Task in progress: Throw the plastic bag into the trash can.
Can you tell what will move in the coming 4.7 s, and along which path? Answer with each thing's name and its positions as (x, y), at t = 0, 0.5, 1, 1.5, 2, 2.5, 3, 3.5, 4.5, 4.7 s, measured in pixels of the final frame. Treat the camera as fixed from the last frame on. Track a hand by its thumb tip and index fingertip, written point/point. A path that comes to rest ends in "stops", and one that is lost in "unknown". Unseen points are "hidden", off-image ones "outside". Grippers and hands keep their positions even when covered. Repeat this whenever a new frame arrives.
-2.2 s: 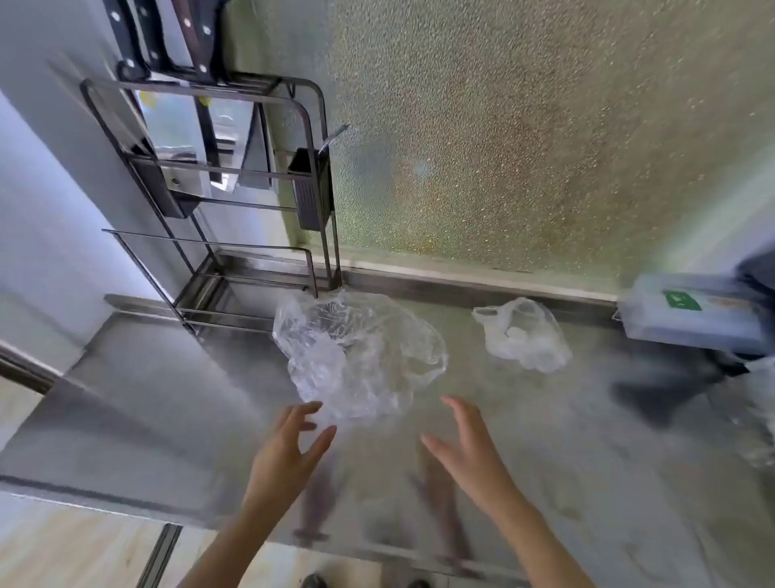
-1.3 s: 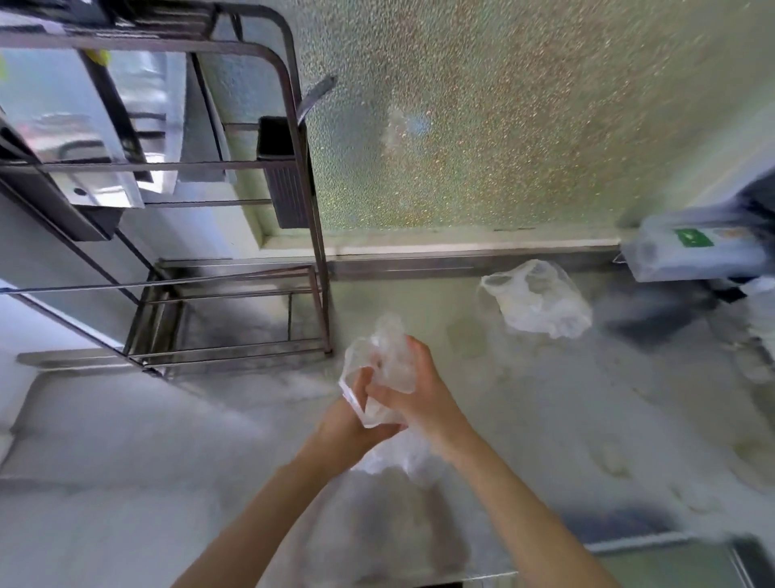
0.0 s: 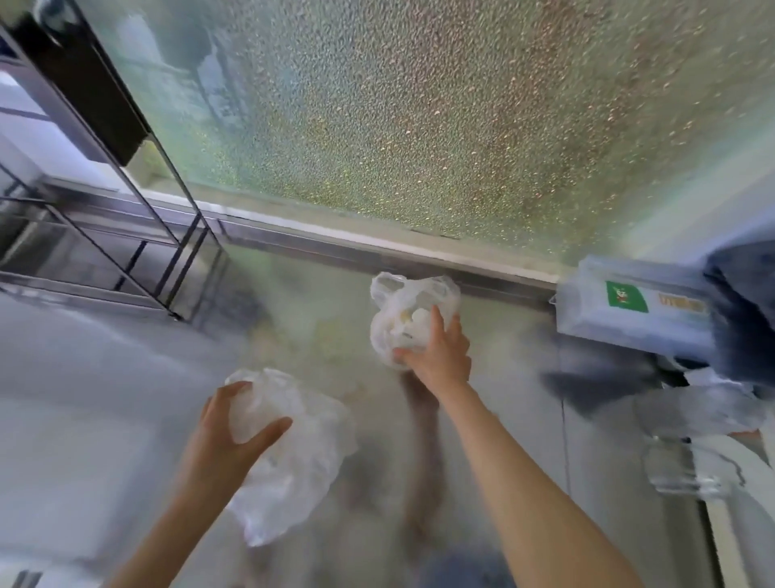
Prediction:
large clear plastic bag: (288, 449) (123, 507) outside outside outside outside outside outside outside outside
small white plastic bag: (413, 315) (303, 343) outside outside outside outside outside hidden hidden hidden
left hand: (292, 428)/(257, 389) (125, 473)/(72, 446) outside unknown
right hand: (397, 347)/(433, 308) (313, 379)/(322, 352) outside outside outside outside outside outside outside outside

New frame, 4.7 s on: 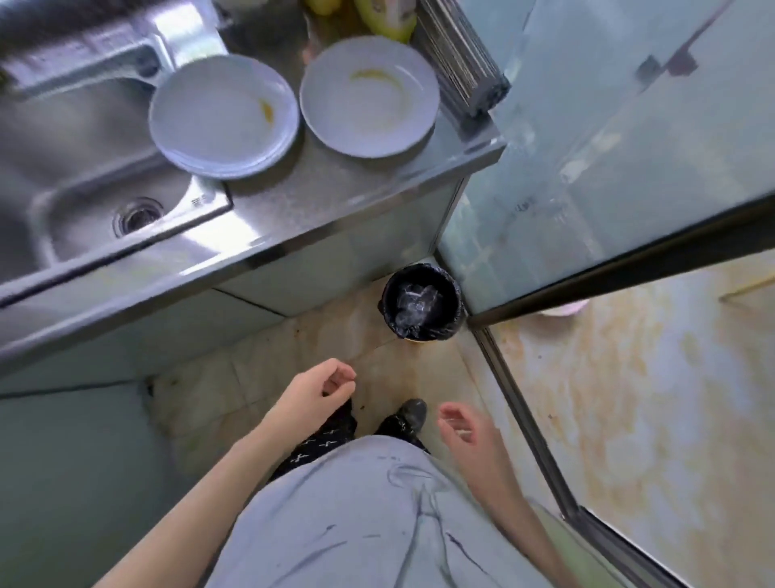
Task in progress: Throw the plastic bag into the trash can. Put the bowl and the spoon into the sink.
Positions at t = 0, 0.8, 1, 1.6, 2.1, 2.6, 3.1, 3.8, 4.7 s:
white plate with sauce stain: (224, 115) (224, 115) (224, 115) (217, 114) (300, 93) (366, 99) (357, 94) (124, 172) (82, 223)
left hand: (351, 383)/(355, 380) (195, 205)/(197, 203) (172, 136)/(169, 129) (166, 150)/(160, 141) (246, 124)/(238, 114) (314, 128)/(304, 124) (270, 153)/(273, 153) (79, 230)/(74, 229) outside
right hand: (437, 421)/(432, 412) (304, 199)/(299, 198) (303, 176)/(300, 174) (275, 143)/(279, 138) (360, 131)/(362, 128) (414, 132)/(426, 133) (404, 125)/(409, 102) (192, 174)/(183, 154) (123, 226)/(137, 211)

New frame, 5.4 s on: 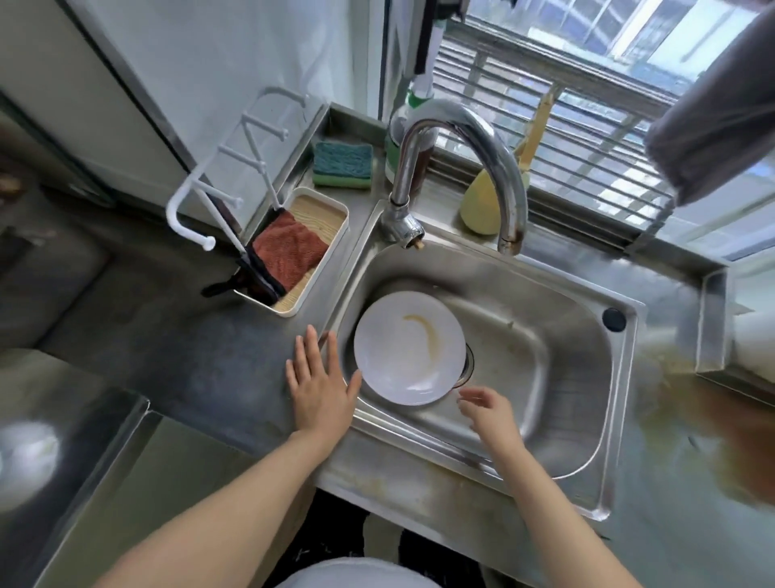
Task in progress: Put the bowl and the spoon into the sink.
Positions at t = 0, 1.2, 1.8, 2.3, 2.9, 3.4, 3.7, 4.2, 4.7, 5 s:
small white bowl: hidden outside outside outside (401, 348) (445, 343) (454, 356) (508, 361) (513, 355) (518, 355)
small white bowl: hidden outside outside (79, 422) (510, 378) (511, 357) (530, 356) hidden hidden hidden
left hand: (357, 378)/(328, 341) outside outside outside (388, 378)/(378, 347) (438, 365)/(425, 341) (450, 375)/(434, 349) (404, 397)/(374, 361) (388, 394)/(355, 374) (386, 393)/(356, 364)
right hand: (460, 403)/(457, 394) (58, 556)/(35, 550) outside (137, 448)/(136, 418) (507, 414)/(507, 401) (507, 380)/(513, 372) (506, 363)/(495, 367) (532, 382)/(528, 369) (521, 381)/(533, 375) (506, 390)/(510, 390)

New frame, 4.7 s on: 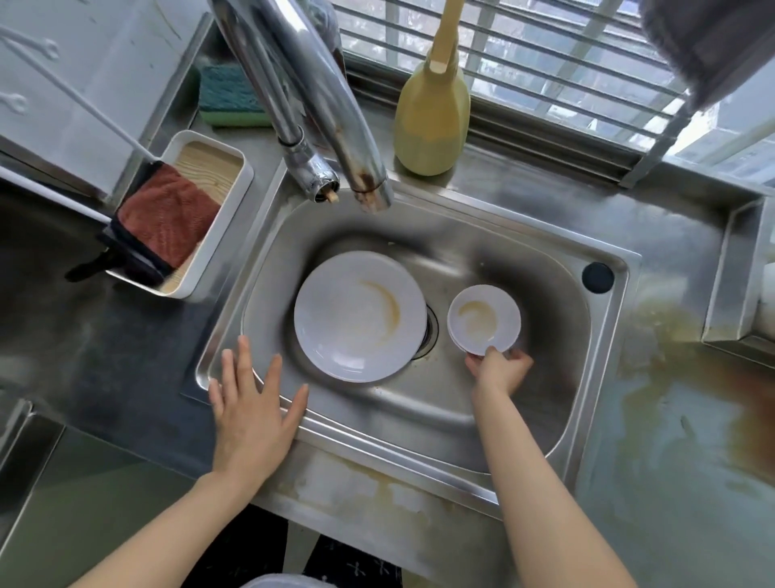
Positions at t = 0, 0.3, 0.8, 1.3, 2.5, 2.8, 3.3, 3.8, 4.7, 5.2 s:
large shallow white bowl: outside outside outside outside outside (74, 455) (379, 343) (377, 325) (347, 327) (347, 327)
left hand: (305, 383)/(275, 358) (302, 383)/(272, 347) (114, 542)/(133, 515) outside outside outside (206, 452)/(171, 393) (237, 453)/(186, 396) outside outside
right hand: (488, 352)/(503, 344) (467, 364)/(474, 362) (255, 470)/(244, 447) outside outside (105, 540)/(106, 518) (397, 435)/(414, 410) (405, 380)/(416, 362) outside outside

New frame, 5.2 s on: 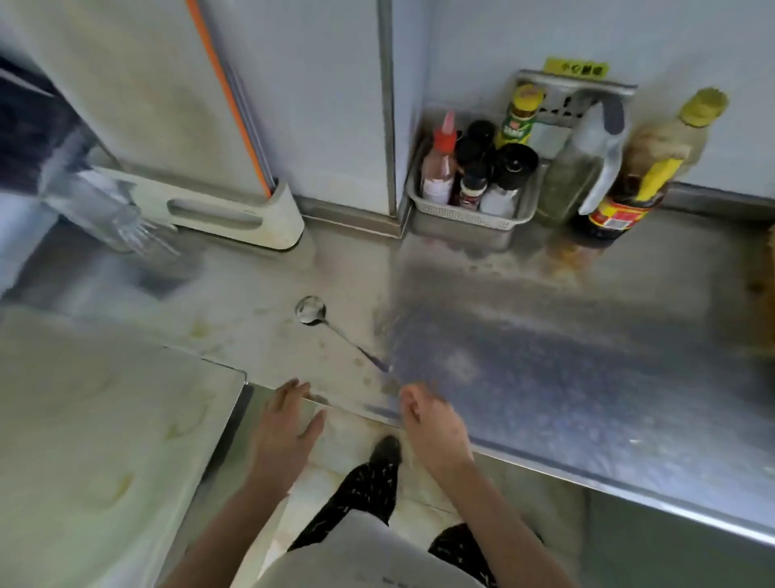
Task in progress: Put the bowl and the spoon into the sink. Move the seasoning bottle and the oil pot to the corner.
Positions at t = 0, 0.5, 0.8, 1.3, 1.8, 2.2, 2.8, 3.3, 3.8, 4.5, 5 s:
metal spoon: (339, 332) (333, 323) (357, 299) (563, 347) outside outside outside outside hidden hidden hidden
left hand: (324, 412)/(312, 393) (335, 392)/(298, 353) (322, 356)/(315, 365) (503, 368)/(505, 364) outside outside outside outside outside (526, 473)/(522, 446) (500, 347)/(498, 330)
right hand: (408, 397)/(403, 397) (367, 340)/(376, 327) (375, 343)/(371, 331) (555, 402)/(554, 392) outside outside outside outside outside (666, 516)/(652, 495) (616, 316)/(617, 308)

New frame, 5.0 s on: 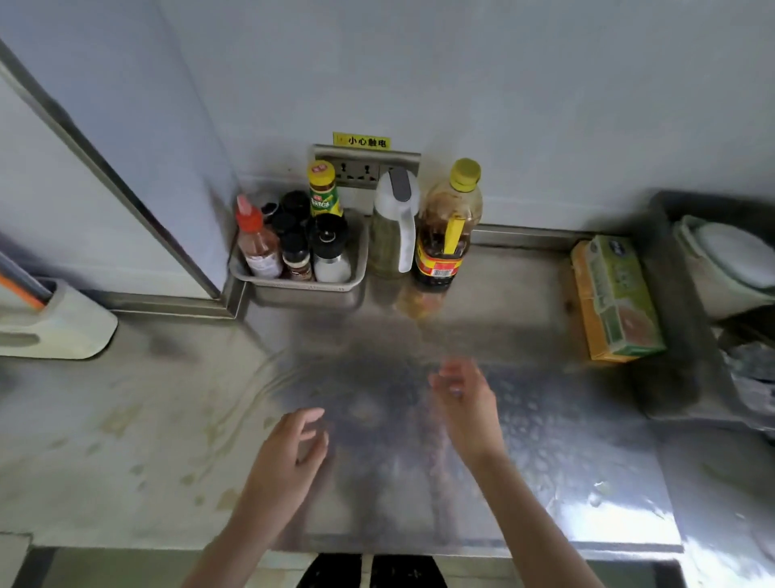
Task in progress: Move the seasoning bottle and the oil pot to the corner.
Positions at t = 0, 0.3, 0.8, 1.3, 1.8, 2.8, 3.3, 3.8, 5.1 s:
dark seasoning bottle with yellow cap: (447, 230) (447, 230) (452, 226) (471, 260) (622, 427) outside outside stops
glass oil pot with white lid: (394, 222) (394, 222) (391, 223) (390, 270) (503, 347) (701, 483) (745, 505) outside outside
left hand: (326, 434)/(326, 413) (395, 296)/(382, 279) (415, 244)/(390, 244) (393, 273)/(379, 260) (487, 365)/(492, 371) (742, 535)/(712, 505) outside/(764, 505) outside outside
right hand: (434, 376)/(437, 365) (451, 248)/(462, 240) (451, 231)/(450, 234) (477, 274)/(478, 282) (610, 445)/(598, 461) outside outside outside outside

